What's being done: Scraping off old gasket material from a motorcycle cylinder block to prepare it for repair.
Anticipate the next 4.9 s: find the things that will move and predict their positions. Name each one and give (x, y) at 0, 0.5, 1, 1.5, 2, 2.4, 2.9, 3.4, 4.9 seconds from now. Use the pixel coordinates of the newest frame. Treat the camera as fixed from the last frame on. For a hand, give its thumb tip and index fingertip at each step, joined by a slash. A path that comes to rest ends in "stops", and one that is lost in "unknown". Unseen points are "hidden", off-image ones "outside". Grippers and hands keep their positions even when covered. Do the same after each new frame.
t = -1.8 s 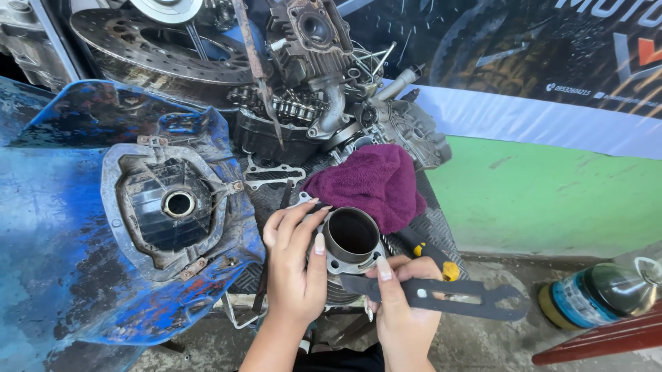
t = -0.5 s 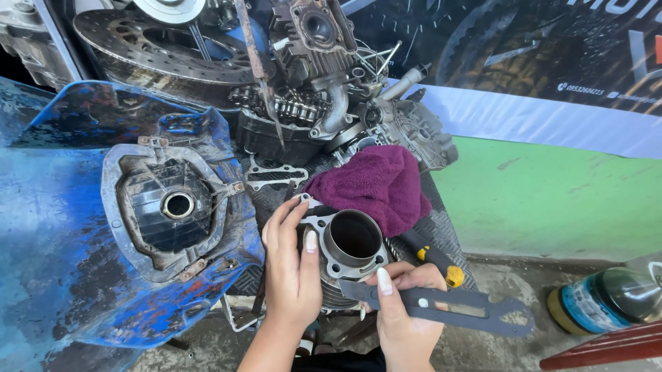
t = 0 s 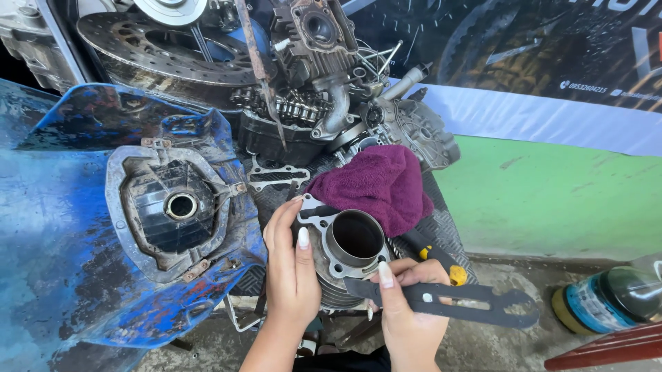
dark flat metal utility knife: (441, 301) (435, 296) (434, 291) (440, 303) (449, 300) (437, 312) (437, 309) (442, 315) (452, 315)
left hand: (303, 236)/(302, 203) (306, 237)/(303, 204) (325, 247)/(306, 207) (328, 245)/(317, 206) (330, 245)/(321, 208) stops
right hand: (381, 276)/(405, 282) (380, 275)/(402, 278) (381, 275)/(404, 277) (382, 280)/(408, 286) (391, 281)/(413, 288) (382, 287)/(405, 292) (382, 285)/(405, 291) (383, 283)/(408, 292) (392, 283)/(415, 292)

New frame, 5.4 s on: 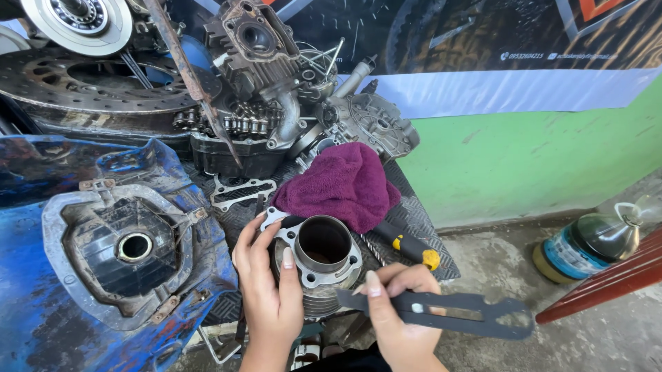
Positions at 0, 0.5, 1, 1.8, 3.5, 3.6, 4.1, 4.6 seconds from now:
dark flat metal utility knife: (432, 310) (436, 324) (435, 323) (441, 313) outside outside (489, 302) (491, 241)
finned metal motorcycle cylinder block: (321, 259) (320, 265) (315, 265) (314, 264) (307, 234) (331, 254) (331, 254) (323, 267)
left hand: (289, 257)/(280, 224) (291, 258)/(281, 226) (290, 260)/(282, 227) (293, 260)/(282, 230) (379, 203)/(372, 157) (396, 200)/(381, 153) (353, 230)/(327, 198) (346, 248)/(326, 218)
right hand: (370, 284)/(394, 293) (375, 295)/(397, 303) (372, 293)/(397, 302) (383, 283)/(404, 295) outside (656, 331)/outside (459, 278)/(470, 261) (484, 215)/(441, 219)

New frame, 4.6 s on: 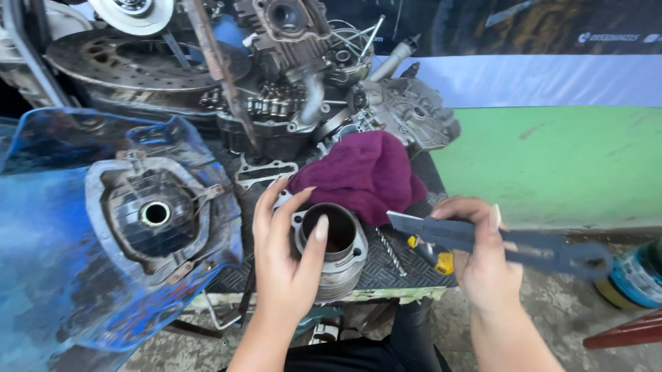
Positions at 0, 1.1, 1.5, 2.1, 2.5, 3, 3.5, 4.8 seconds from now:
dark flat metal utility knife: (494, 242) (447, 214) (445, 220) (445, 221) (445, 221) (443, 218) stops
finned metal motorcycle cylinder block: (329, 249) (319, 261) (311, 262) (301, 260) (297, 259) (301, 258) (312, 258) (323, 259)
left hand: (329, 227)/(314, 195) (344, 261)/(331, 232) (339, 261)/(328, 233) (342, 257)/(329, 232) (339, 256)/(327, 232) (342, 255)/(328, 231) (341, 258)/(329, 230) (341, 262)/(331, 234)
right hand: (490, 213)/(443, 212) (423, 200)/(412, 226) (424, 202)/(412, 230) (424, 200)/(412, 231) (423, 203)/(412, 232) (422, 200)/(412, 230) (424, 202)/(412, 228) (426, 195)/(414, 221)

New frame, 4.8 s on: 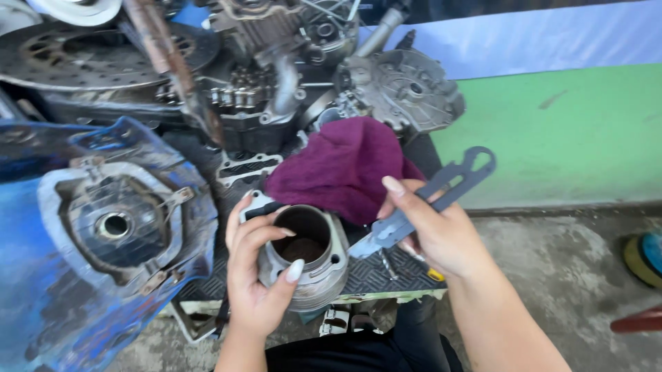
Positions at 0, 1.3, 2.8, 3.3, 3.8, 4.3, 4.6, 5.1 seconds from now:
dark flat metal utility knife: (420, 206) (420, 225) (404, 212) (403, 213) (405, 209) (402, 211) (405, 210) (401, 214)
finned metal motorcycle cylinder block: (304, 254) (281, 260) (288, 256) stops
left hand: (302, 268)/(290, 236) (272, 266)/(271, 239) (282, 260)/(276, 239) stops
right hand: (397, 185)/(386, 215) (376, 210)/(379, 230) (370, 201)/(373, 225) (374, 199)/(376, 220) (369, 199)/(372, 224) stops

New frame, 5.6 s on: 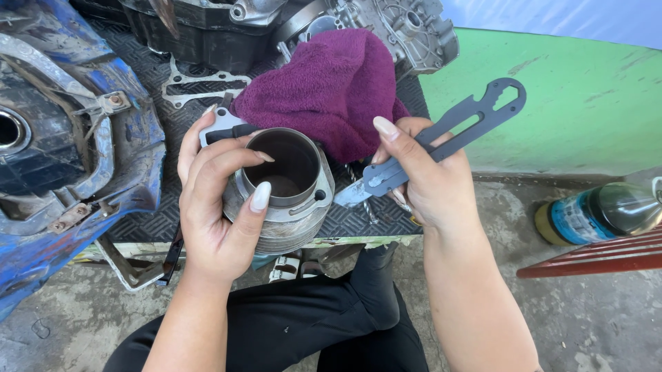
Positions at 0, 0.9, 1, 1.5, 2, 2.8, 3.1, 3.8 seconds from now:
dark flat metal utility knife: (429, 147) (424, 152) (424, 151) (423, 152) (423, 154) (434, 157) (433, 159) (436, 185)
left hand: (271, 190)/(264, 165) (272, 193)/(265, 167) (272, 193)/(264, 166) (268, 193)/(261, 166) (269, 191)/(262, 164) (274, 191)/(270, 162) (276, 185)/(271, 159) (212, 202)/(267, 148)
right hand: (388, 128)/(385, 160) (384, 135)/(382, 165) (384, 134)/(382, 164) (382, 135)/(380, 165) (387, 135)/(386, 163) (388, 140)/(385, 175) (383, 142)/(381, 177) (384, 158)/(378, 186)

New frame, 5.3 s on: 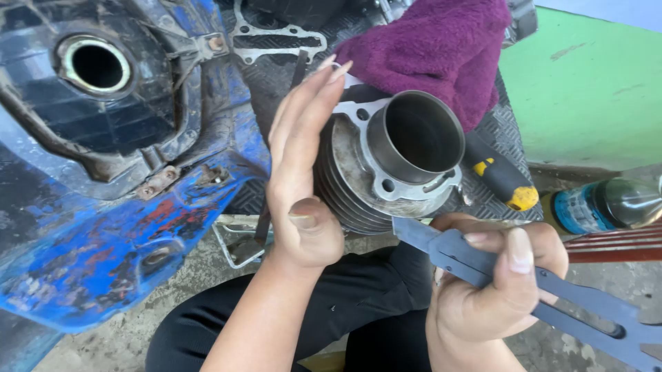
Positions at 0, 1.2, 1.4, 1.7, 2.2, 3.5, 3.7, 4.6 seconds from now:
dark flat metal utility knife: (522, 286) (509, 255) (520, 225) (518, 190) (574, 202) (591, 236) (572, 242) (568, 267)
finned metal motorcycle cylinder block: (393, 160) (366, 160) (386, 155) (404, 156) (443, 146) (424, 141) (422, 140) (426, 134)
left hand: (300, 220)/(348, 81) (352, 238)/(348, 97) (372, 236)/(351, 107) (374, 229)/(359, 122) (402, 203)/(374, 113) (398, 172)/(372, 105) (393, 170)/(368, 107) (393, 171)/(370, 113)
right hand: (527, 250)/(490, 251) (531, 227)/(496, 220) (538, 206)/(500, 206) (535, 165)/(498, 175) (584, 178)/(547, 192) (558, 194)/(532, 208) (538, 197)/(507, 209) (527, 224)/(502, 230)

